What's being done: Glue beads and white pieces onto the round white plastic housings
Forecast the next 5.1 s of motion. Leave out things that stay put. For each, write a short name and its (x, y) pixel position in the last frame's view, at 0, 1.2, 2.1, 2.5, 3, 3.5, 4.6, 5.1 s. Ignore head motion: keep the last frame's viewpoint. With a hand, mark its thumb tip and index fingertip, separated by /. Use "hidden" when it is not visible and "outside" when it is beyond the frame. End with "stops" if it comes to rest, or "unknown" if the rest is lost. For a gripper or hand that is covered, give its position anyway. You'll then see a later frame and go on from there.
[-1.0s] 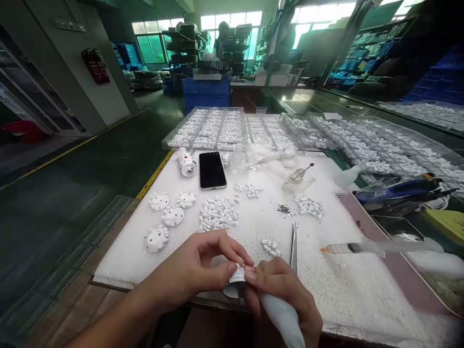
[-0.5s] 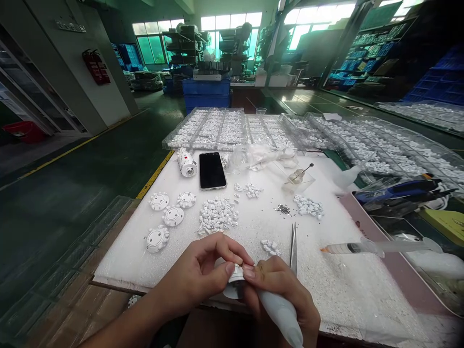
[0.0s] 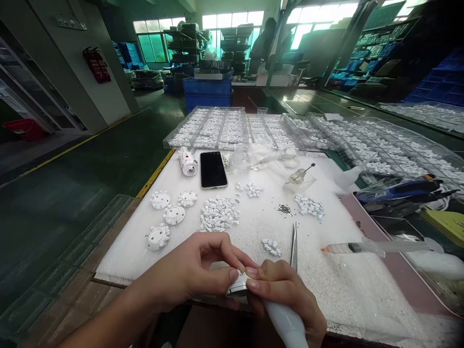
round white plastic housing: (239, 284) (238, 275) (248, 261) (252, 257) (213, 278) (215, 253) (222, 268) (221, 265)
translucent glue bottle with long nozzle: (286, 321) (281, 313) (286, 287) (288, 279) (241, 272) (242, 261) (253, 283) (250, 279)
round white housing ringed with white pieces: (158, 236) (158, 236) (158, 236) (155, 240) (161, 248) (180, 252) (192, 252) (197, 249)
small white plastic piece: hidden (231, 253) (135, 245) (142, 247) (151, 238) (154, 289) (160, 254) (161, 260)
left hand: (244, 273)/(234, 273) (236, 250)/(233, 250) (135, 244)/(136, 245) (143, 247)/(142, 251) (150, 240)/(149, 244) (153, 280)/(151, 283) (161, 257)/(158, 260) (162, 259)/(161, 260)
right hand: (249, 293)/(248, 285) (253, 274)/(247, 270) unknown

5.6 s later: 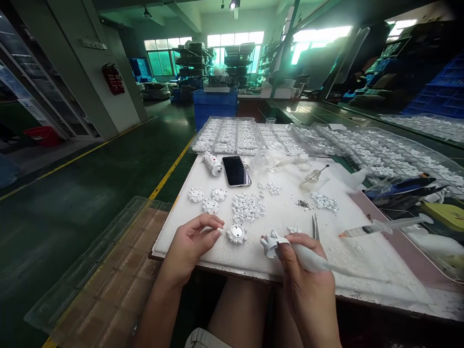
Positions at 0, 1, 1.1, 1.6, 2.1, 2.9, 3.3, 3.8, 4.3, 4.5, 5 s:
round white plastic housing: (273, 245) (283, 252) (286, 252) (287, 252) (292, 249) (294, 252) (297, 256) (295, 256) (295, 255) (257, 235) (202, 231)
translucent glue bottle with long nozzle: (308, 258) (294, 277) (297, 277) (300, 280) (303, 276) (311, 279) (317, 280) (315, 281) (317, 277) (335, 273) (259, 240)
small white plastic piece: (220, 230) (284, 253) (286, 249) (285, 248) hidden hidden hidden hidden hidden hidden hidden
left hand: (221, 230)/(220, 229) (286, 255)/(290, 253) (288, 253)/(290, 250) (282, 250)/(291, 250) (286, 252)/(298, 249) (283, 253)/(297, 254) (289, 261)/(298, 258) (288, 261)/(290, 259) (287, 260)/(296, 256) (250, 237)/(255, 234) (199, 232)/(195, 227)
right hand: (279, 243)/(285, 240) (287, 261)/(288, 252) (289, 261)/(293, 252) (293, 263)/(294, 254) (292, 259)/(298, 250) (297, 263)/(307, 252) (306, 267)/(308, 256) (302, 268)/(306, 255) (308, 266)/(307, 257) (298, 257)/(308, 260) (240, 238)/(247, 234)

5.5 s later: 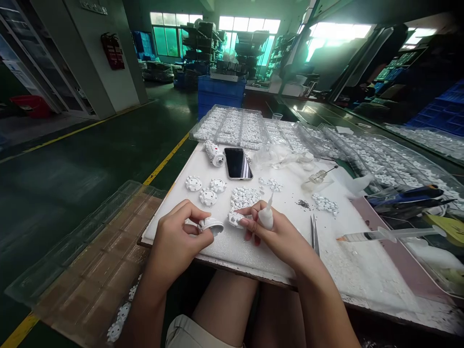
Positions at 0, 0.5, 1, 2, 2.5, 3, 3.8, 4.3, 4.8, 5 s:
round white plastic housing: (212, 226) (227, 229) (250, 233) (300, 242) (302, 243) (300, 242) (297, 244) (299, 245) (299, 249) (300, 250)
translucent glue bottle with long nozzle: (266, 217) (260, 215) (304, 259) (348, 281) (348, 281) (346, 277) (349, 281) (347, 290) (343, 297) (347, 298)
round white housing ringed with white pieces: (236, 219) (235, 218) hidden hidden hidden hidden (244, 228) stops
left hand: (204, 228)/(207, 222) (217, 232)/(222, 227) (237, 233)/(248, 231) (300, 235)/(303, 237) (302, 238)/(304, 239) (297, 237)/(304, 237) (282, 247)/(308, 238) (293, 240)/(304, 238) (293, 244)/(301, 241) (294, 245)/(299, 240)
right hand: (241, 217)/(252, 222) (235, 218)/(246, 219) (262, 236)/(288, 249) (303, 245)/(329, 263) (302, 247)/(327, 263) (301, 245)/(324, 260) (302, 249)/(327, 262) (301, 250)/(326, 268) (302, 253)/(323, 270) (303, 254)/(324, 272)

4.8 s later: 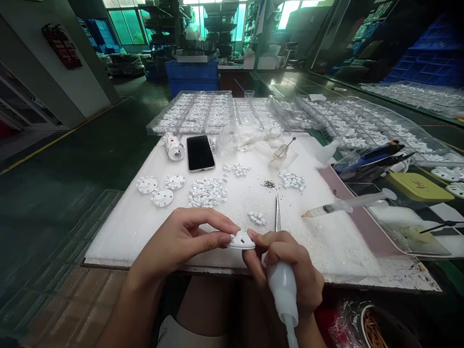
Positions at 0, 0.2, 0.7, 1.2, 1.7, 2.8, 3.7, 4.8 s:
round white plastic housing: (241, 241) (242, 241) (237, 250) (238, 259) (244, 249) (248, 246) (245, 237) (228, 247)
translucent glue bottle with long nozzle: (282, 287) (286, 287) (267, 321) (267, 343) (298, 297) (301, 269) (296, 269) (264, 284)
left hand: (232, 237)/(238, 232) (234, 237)/(239, 230) (226, 241)/(229, 239) (225, 246)/(232, 247) (241, 240)/(246, 241) (252, 237)/(252, 241) (249, 231)/(247, 235) (230, 241)/(233, 239)
right hand: (249, 242)/(263, 260) (250, 243)/(264, 262) (247, 274)/(245, 273) (248, 283)/(243, 281) (255, 252)/(274, 272) (259, 243)/(281, 254) (257, 239)/(277, 253) (238, 250)/(251, 266)

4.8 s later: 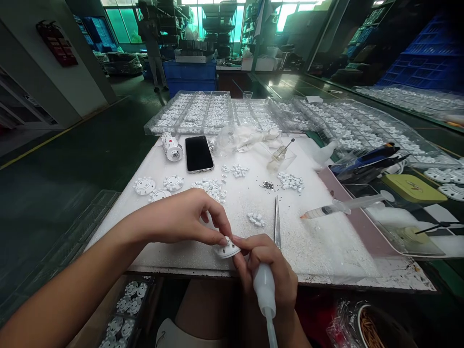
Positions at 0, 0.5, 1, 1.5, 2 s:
small white plastic piece: (227, 239) (170, 208) (159, 225) (229, 248) (231, 247)
left hand: (229, 244)/(232, 242) (169, 213)/(169, 209) (159, 234)/(160, 227) (230, 250)/(228, 251) (230, 250)/(228, 253)

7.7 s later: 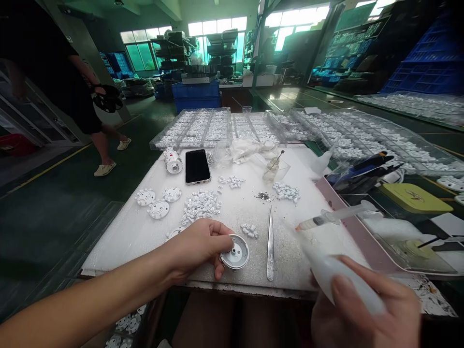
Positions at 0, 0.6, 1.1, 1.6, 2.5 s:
translucent glue bottle with long nozzle: (341, 280) (251, 210) stops
thin dark-tipped applicator stick: (278, 158) (278, 158) (284, 158) (285, 154) (285, 138)
right hand: (322, 266)/(337, 261) (259, 217)/(273, 210) (275, 157)/(281, 152) (275, 146)/(279, 155) (304, 129)/(295, 130)

